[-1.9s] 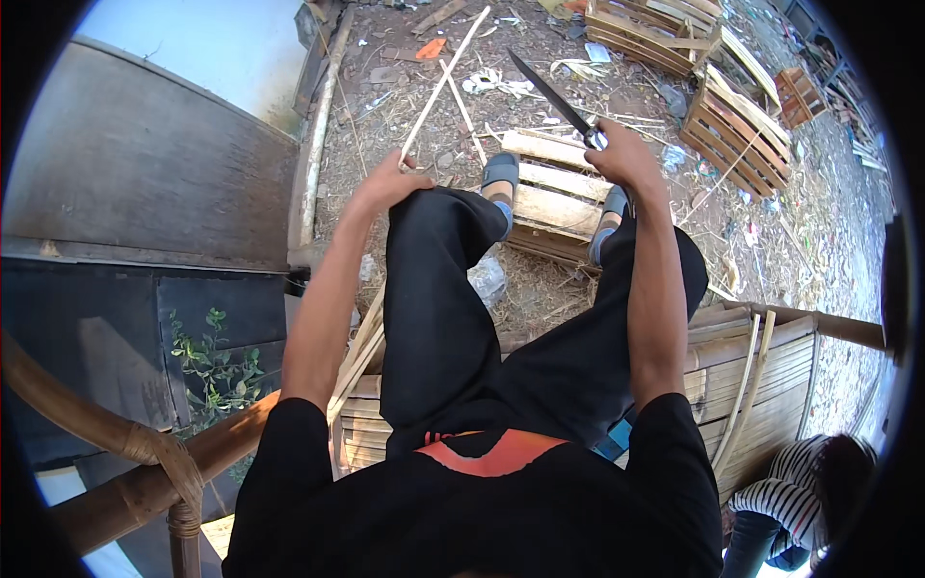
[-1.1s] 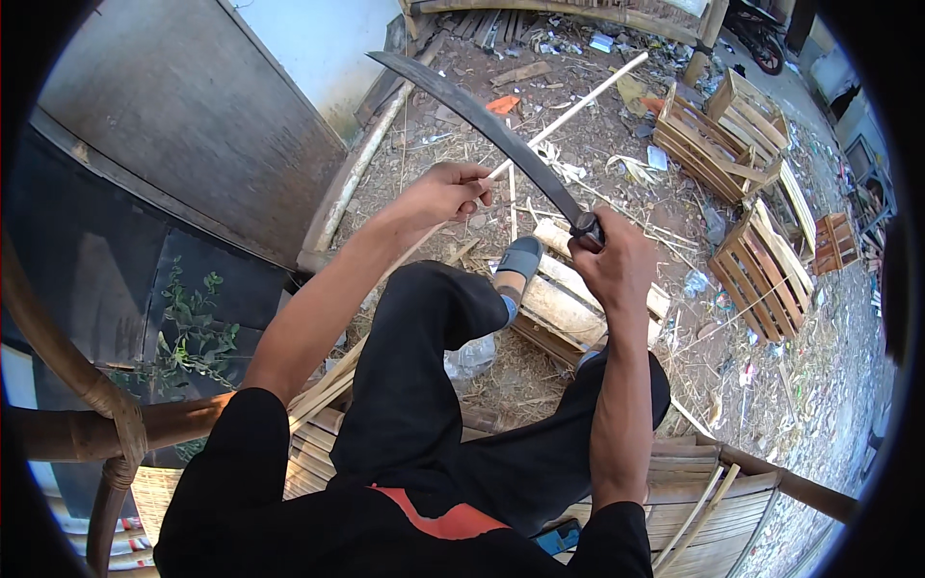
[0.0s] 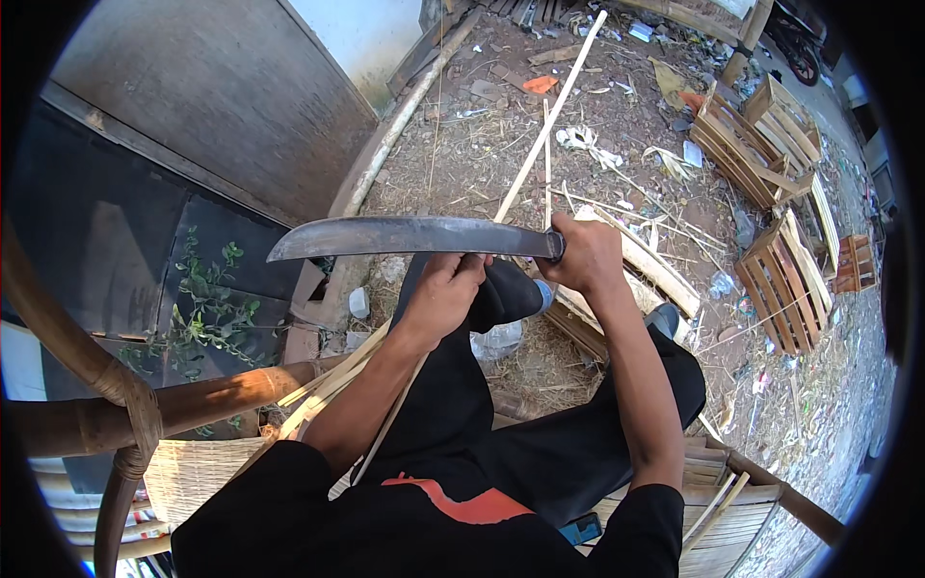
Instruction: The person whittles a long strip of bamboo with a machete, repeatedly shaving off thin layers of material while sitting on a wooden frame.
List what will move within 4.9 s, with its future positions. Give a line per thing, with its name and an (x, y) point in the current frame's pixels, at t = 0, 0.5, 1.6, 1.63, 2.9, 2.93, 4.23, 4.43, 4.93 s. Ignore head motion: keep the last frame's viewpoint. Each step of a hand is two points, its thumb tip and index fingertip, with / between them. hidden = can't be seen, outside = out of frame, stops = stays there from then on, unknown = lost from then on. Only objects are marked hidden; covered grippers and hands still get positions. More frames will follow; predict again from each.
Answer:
machete with dark handle: (426, 234) (469, 157) (477, 139) (461, 152) (407, 256) (405, 263) (425, 189) (421, 219) (417, 226)
long thin bamboo strip: (484, 243) (474, 248) (464, 238) (462, 239) (458, 234) (457, 240) (459, 262) stops
left hand: (482, 248)/(486, 263) (462, 267)/(471, 285) (444, 281)/(452, 301) (445, 279)/(452, 298) (434, 275)/(444, 292) (435, 278)/(445, 295) (439, 294)/(451, 314) (441, 295)/(452, 316) (436, 302)/(446, 325)
right hand: (541, 255)/(560, 237) (551, 229)/(565, 218) (554, 221)/(570, 208) (547, 228)/(562, 211) (512, 267)/(525, 241) (512, 268)/(526, 242) (529, 244)/(545, 229) stops

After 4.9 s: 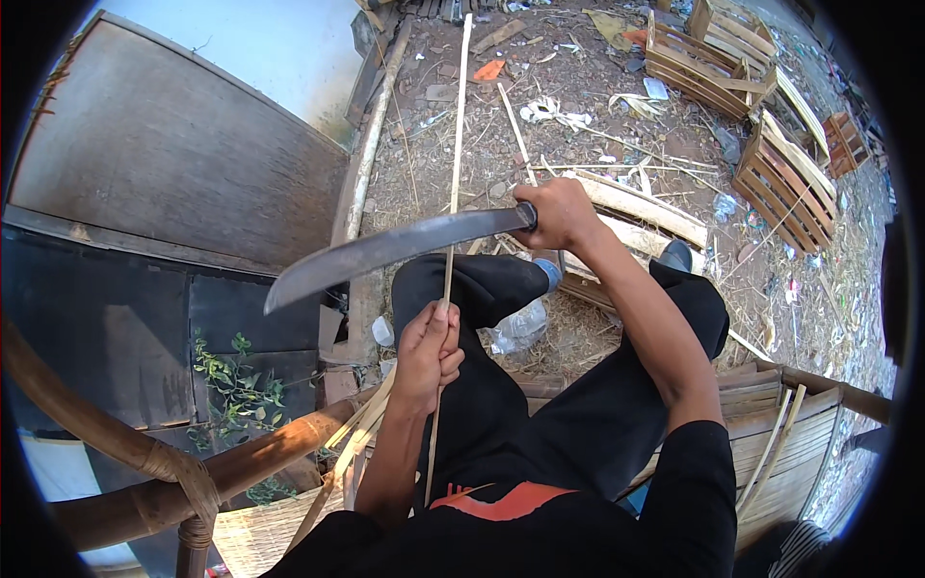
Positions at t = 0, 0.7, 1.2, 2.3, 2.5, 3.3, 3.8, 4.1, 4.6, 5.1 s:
machete with dark handle: (405, 241) (404, 196) (401, 236) (426, 192) (414, 274) (427, 203) (429, 218) (462, 172) (456, 171) (542, 109)
long thin bamboo strip: (449, 263) (445, 259) (455, 268) (465, 267) (460, 287) (424, 281) (437, 296) (439, 302) (440, 310) (448, 306)
left hand: (439, 306)/(455, 326) (437, 307)/(453, 324) (445, 312)/(459, 329) (461, 283)/(475, 280) (456, 301)/(466, 297) (425, 317)/(431, 314) (433, 325)/(440, 321) (432, 328)/(442, 325) (435, 347)/(443, 342) (440, 349)/(452, 346)
right hand: (513, 229)/(525, 212) (518, 224)/(528, 204) (514, 231)/(525, 210) (529, 239)/(535, 216) (528, 258)/(528, 230) (531, 239)/(539, 218) (531, 236)/(540, 217) (546, 215)/(559, 208) (546, 220)/(558, 206) (562, 181)/(576, 195)

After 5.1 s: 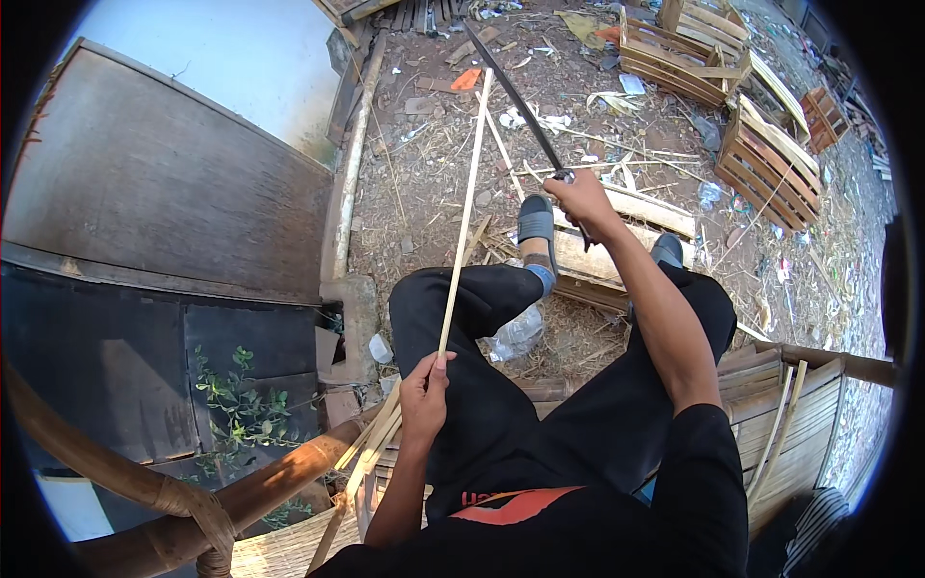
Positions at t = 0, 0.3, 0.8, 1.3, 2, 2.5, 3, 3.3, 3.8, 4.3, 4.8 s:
machete with dark handle: (526, 114) (554, 121) (581, 107) (584, 96) (418, 270) (466, 153) (424, 263) (466, 187) (562, 136) (436, 202) (414, 291)
long thin bamboo strip: (448, 318) (477, 313) (496, 312) (489, 306) (469, 304) (458, 317) (458, 315) (456, 313) stops
left hand: (444, 361)/(455, 358) (467, 358)/(475, 353) (486, 351)/(493, 345) (500, 280)/(512, 266) (482, 280)/(481, 264) (463, 303)/(468, 289) (465, 299)/(471, 288) unknown
right hand: (551, 184)/(565, 197) (534, 181)/(540, 196) (544, 176)/(540, 185) (552, 172)/(560, 195) (538, 266)/(546, 235) (551, 221)/(567, 210) (539, 263)/(543, 243) (553, 235)/(564, 223) (568, 194)/(578, 205) (538, 255)/(542, 230) (521, 282)/(525, 263)

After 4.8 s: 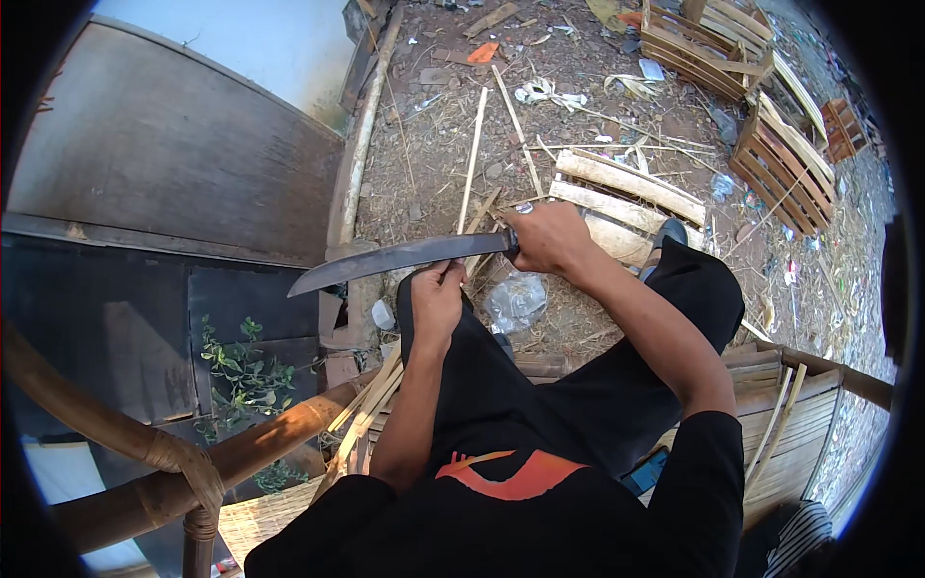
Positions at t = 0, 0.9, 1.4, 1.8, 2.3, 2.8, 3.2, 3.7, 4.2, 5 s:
machete with dark handle: (413, 253) (439, 254) (488, 104) (407, 152) (493, 108) (425, 177) (432, 195) (445, 202) (442, 247) (456, 194)
long thin bamboo strip: (451, 272) (460, 296) (452, 284) (473, 280) (454, 280) (455, 279) (448, 277) (453, 289) (465, 295) (471, 292)
left hand: (456, 260)/(464, 269) (465, 282)/(470, 273) (455, 266)/(470, 263) (482, 266)/(492, 265) (450, 298)/(463, 313) (447, 303)/(454, 323) (442, 300)/(451, 324) (449, 315)/(457, 338) (455, 327)/(463, 350) (462, 327)/(469, 349)
right hand: (521, 249)/(526, 230) (544, 242)/(551, 229) (546, 197)/(560, 196) (487, 236)/(503, 227) (511, 184)/(535, 203) (509, 225)/(544, 208) (514, 231)/(551, 211) (522, 236)/(562, 218) (524, 250)/(562, 229) (529, 229)/(565, 219)

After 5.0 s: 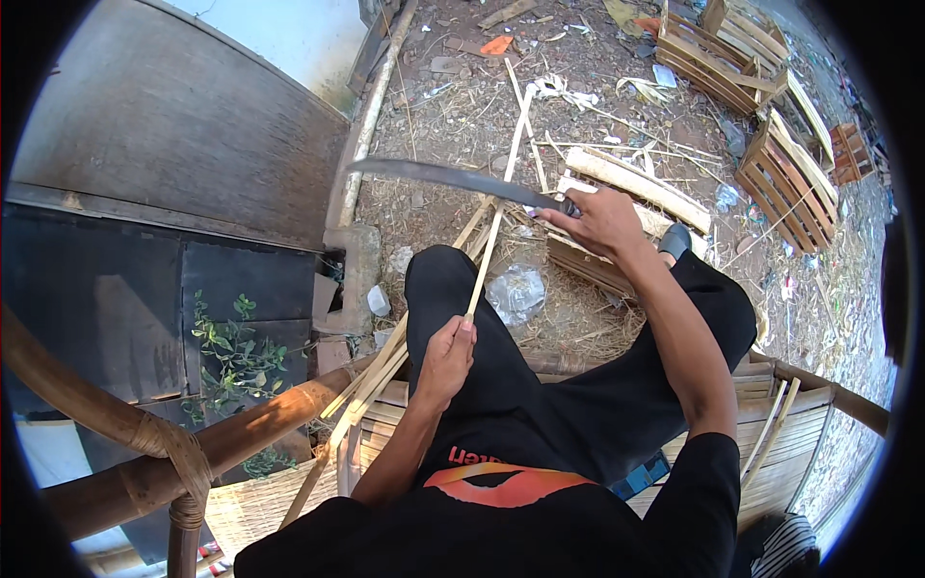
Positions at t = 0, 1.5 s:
machete with dark handle: (470, 181) (532, 132)
long thin bamboo strip: (480, 282) (471, 318)
left hand: (469, 317)/(474, 340) (462, 335)/(467, 358)
right hand: (543, 222)/(578, 214) (569, 180)/(599, 196)

